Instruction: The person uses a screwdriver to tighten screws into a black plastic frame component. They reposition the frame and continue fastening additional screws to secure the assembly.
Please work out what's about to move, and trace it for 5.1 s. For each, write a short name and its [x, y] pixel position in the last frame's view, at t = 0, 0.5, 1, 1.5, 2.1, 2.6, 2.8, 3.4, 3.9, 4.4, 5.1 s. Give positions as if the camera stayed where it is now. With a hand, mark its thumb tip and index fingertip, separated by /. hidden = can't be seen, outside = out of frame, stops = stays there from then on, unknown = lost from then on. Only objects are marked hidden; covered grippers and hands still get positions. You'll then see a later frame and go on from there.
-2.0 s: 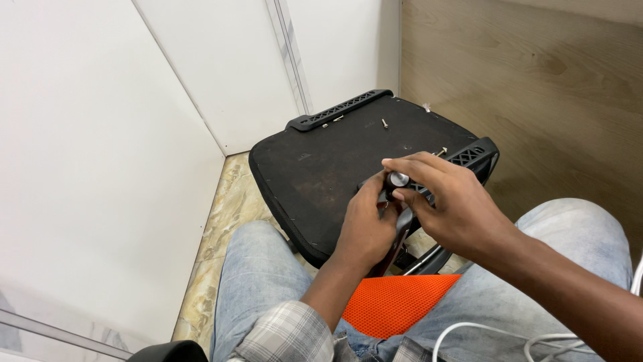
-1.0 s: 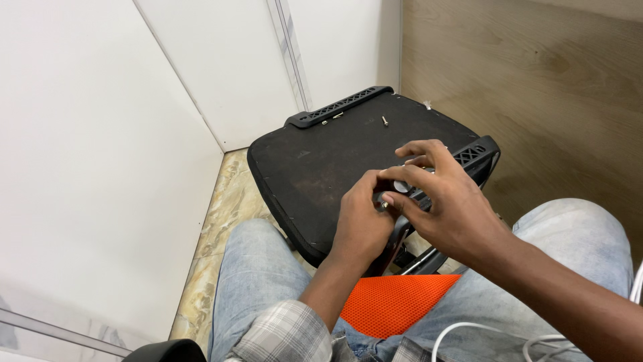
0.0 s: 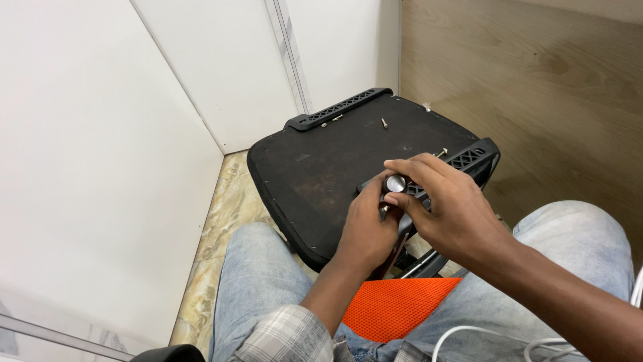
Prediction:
left hand: [404, 197]/[401, 170] [400, 194]/[396, 169] [402, 205]/[396, 184] [402, 195]/[402, 168] [400, 202]/[389, 188] [407, 204]/[401, 180] [400, 201]/[390, 192] [404, 199]/[400, 171] [402, 200]/[396, 182] stops
right hand: [390, 201]/[388, 169] [392, 195]/[386, 168] [391, 204]/[392, 183] [393, 194]/[391, 168] [386, 201]/[389, 181] [393, 200]/[392, 182] [390, 202]/[392, 178] [392, 200]/[389, 174] [391, 200]/[390, 175] [394, 201]/[391, 180] [393, 201]/[390, 181]

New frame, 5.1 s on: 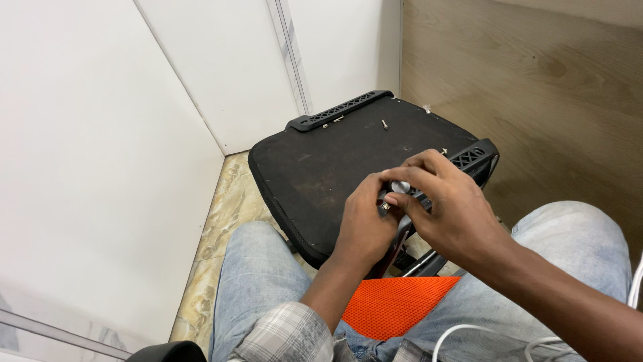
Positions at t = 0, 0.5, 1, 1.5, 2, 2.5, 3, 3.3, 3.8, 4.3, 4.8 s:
left hand: [398, 201]/[395, 184] [402, 195]/[398, 178] [397, 202]/[393, 186] [400, 195]/[399, 174] [399, 206]/[392, 189] [404, 198]/[404, 171] [398, 203]/[393, 184] stops
right hand: [392, 202]/[389, 182] [393, 199]/[390, 176] [390, 202]/[384, 182] [392, 196]/[384, 170] [380, 205]/[380, 182] [396, 191]/[392, 170] [388, 203]/[385, 177] [383, 203]/[381, 177] [397, 200]/[394, 180] stops

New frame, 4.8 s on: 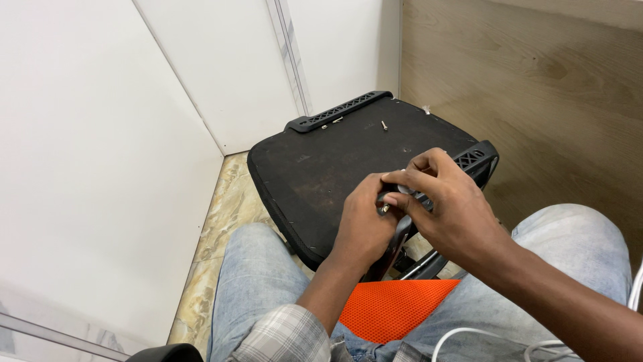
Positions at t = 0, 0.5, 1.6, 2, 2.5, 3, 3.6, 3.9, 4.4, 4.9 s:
left hand: [398, 203]/[396, 186] [398, 199]/[400, 183] [400, 205]/[401, 188] [398, 203]/[396, 194] [398, 196]/[400, 172] [398, 200]/[393, 182] [403, 201]/[405, 186] [403, 205]/[400, 180] [401, 203]/[402, 183] [398, 199]/[395, 181]

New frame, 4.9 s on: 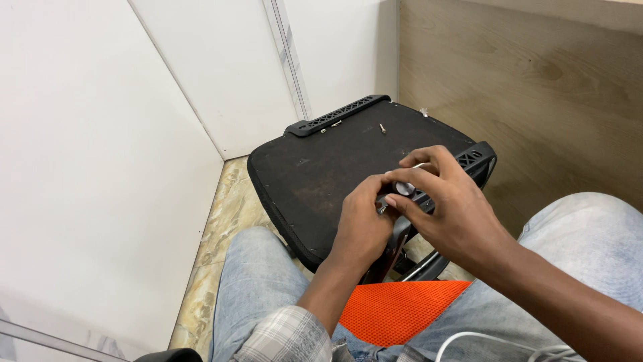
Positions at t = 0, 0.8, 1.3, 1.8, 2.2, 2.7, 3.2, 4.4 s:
left hand: [398, 200]/[395, 181] [402, 203]/[396, 185] [404, 191]/[402, 167] [403, 202]/[408, 179] [402, 201]/[403, 178] [403, 197]/[401, 176] [403, 198]/[404, 176] [401, 190]/[405, 172]
right hand: [386, 200]/[383, 176] [394, 202]/[396, 179] [400, 190]/[395, 167] [393, 203]/[398, 171] [394, 199]/[404, 169] [395, 201]/[406, 179] [397, 199]/[407, 174] [397, 188]/[393, 164]

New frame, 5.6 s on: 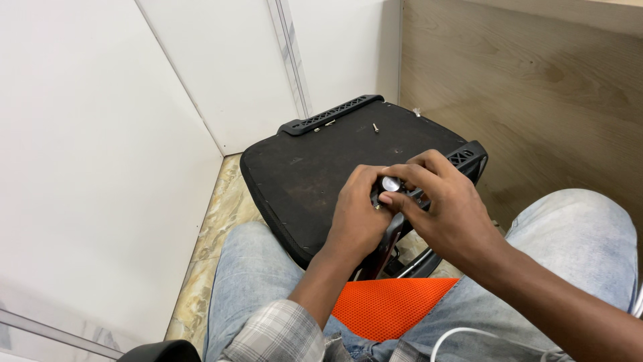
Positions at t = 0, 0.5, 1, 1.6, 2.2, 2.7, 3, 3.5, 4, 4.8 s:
screwdriver with silver end cap: [390, 185] [392, 182] [406, 179] [400, 184] [395, 186] [393, 179] [395, 181] [393, 176] [386, 183] [389, 186]
left hand: [394, 196]/[392, 174] [397, 196]/[399, 176] [399, 196]/[403, 167] [396, 199]/[396, 171] [395, 204]/[389, 182] [394, 194]/[394, 174] [394, 201]/[394, 178] [387, 194]/[387, 173] [390, 199]/[385, 178] [391, 200]/[383, 179]
right hand: [388, 203]/[384, 173] [394, 192]/[376, 164] [389, 191]/[397, 159] [389, 198]/[387, 174] [386, 202]/[386, 180] [385, 194]/[384, 167] [389, 195]/[389, 175] [390, 189]/[385, 159] [380, 200]/[378, 171] [383, 206]/[378, 176]

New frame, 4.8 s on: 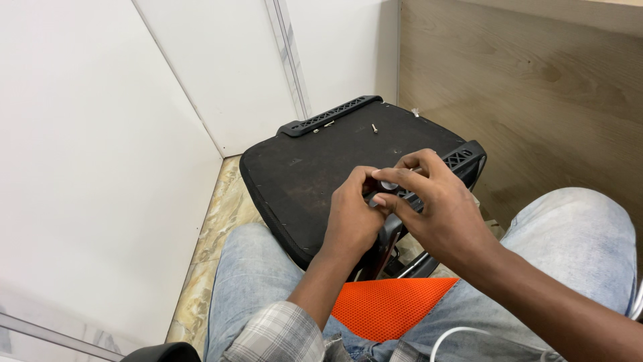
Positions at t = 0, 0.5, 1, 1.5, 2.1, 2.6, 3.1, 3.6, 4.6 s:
left hand: [390, 200]/[382, 178] [390, 199]/[394, 170] [392, 193]/[393, 170] [390, 200]/[384, 183] [392, 203]/[391, 177] [389, 197]/[387, 177] [387, 204]/[386, 185] [394, 199]/[393, 171] [389, 203]/[385, 183]

